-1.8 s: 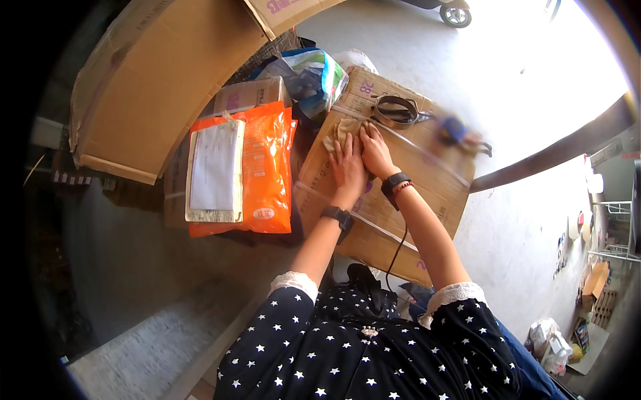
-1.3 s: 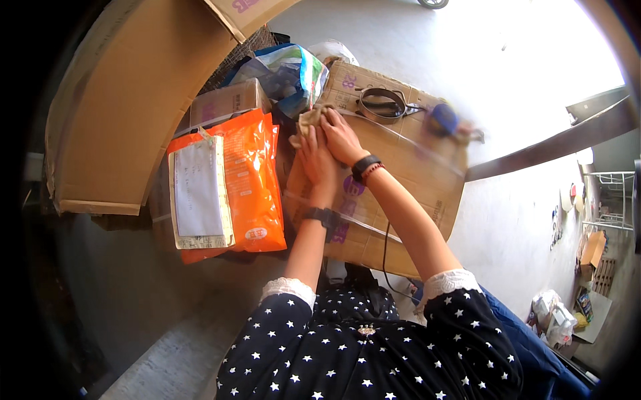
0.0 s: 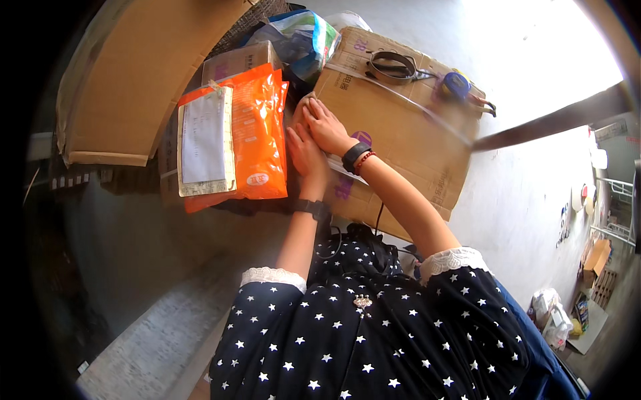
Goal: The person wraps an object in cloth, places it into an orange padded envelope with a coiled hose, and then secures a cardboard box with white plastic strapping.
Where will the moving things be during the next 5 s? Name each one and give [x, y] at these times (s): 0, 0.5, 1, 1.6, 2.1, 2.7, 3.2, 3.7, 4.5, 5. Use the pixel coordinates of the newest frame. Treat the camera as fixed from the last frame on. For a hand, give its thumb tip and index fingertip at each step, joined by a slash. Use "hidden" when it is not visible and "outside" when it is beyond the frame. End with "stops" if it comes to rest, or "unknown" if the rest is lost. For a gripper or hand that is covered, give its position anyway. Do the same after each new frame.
tan cloth rag: [306, 110] [324, 135] [399, 160] [463, 233] [463, 244] [467, 241] [495, 269] [453, 247] [364, 198] [363, 198]
left hand: [310, 135]/[299, 124] [339, 161]/[331, 145] [399, 183]/[400, 167] [472, 238]/[473, 230] [477, 244]/[479, 235] [453, 223]/[474, 217] [461, 261]/[472, 229] [446, 246]/[442, 234] [345, 196]/[343, 179] [344, 214]/[346, 193]
right hand: [307, 126]/[306, 107] [339, 153]/[339, 132] [409, 179]/[415, 161] [476, 231]/[475, 222] [482, 235]/[475, 223] [487, 238]/[484, 222] [514, 266]/[516, 250] [476, 235]/[469, 222] [361, 219]/[368, 198] [350, 218]/[359, 193]

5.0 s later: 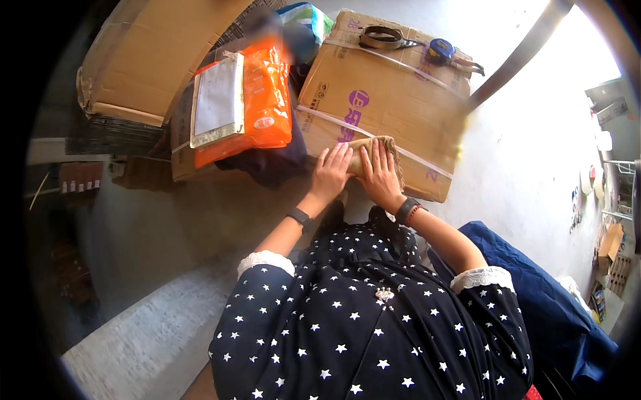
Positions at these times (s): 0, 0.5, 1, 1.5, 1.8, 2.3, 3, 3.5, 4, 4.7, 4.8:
tan cloth rag: [367, 155] [335, 138] [317, 126] [316, 129] [320, 146] [387, 159] [420, 108] [404, 78] [452, 101] [472, 157] [456, 128]
left hand: [349, 173]/[350, 149] [319, 164]/[321, 145] [289, 157]/[286, 142] [291, 156]/[286, 144] [315, 173]/[305, 167] [385, 177]/[384, 162] [401, 114]/[402, 104] [390, 101]/[394, 81] [443, 122]/[445, 113] [465, 151]/[468, 145] [450, 133]/[452, 125]
right hand: [356, 178]/[363, 148] [330, 161]/[327, 134] [294, 159]/[277, 128] [293, 152]/[280, 131] [313, 171]/[297, 160] [388, 171]/[377, 159] [408, 117]/[403, 96] [398, 99]/[391, 74] [448, 118]/[443, 100] [473, 152]/[463, 137] [457, 133]/[447, 116]

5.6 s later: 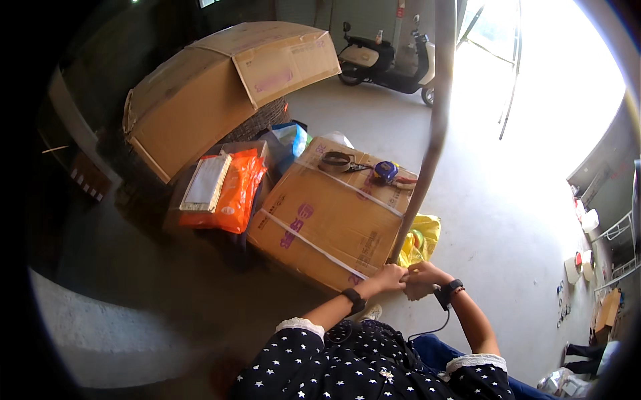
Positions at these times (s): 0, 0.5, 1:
tan cloth rag: [405, 276] [408, 270] [424, 260]
left hand: [404, 283]/[402, 277] [362, 248]/[361, 242] [360, 256]/[360, 252]
right hand: [406, 278]/[409, 277] [423, 262]/[411, 259] [440, 248]/[427, 246]

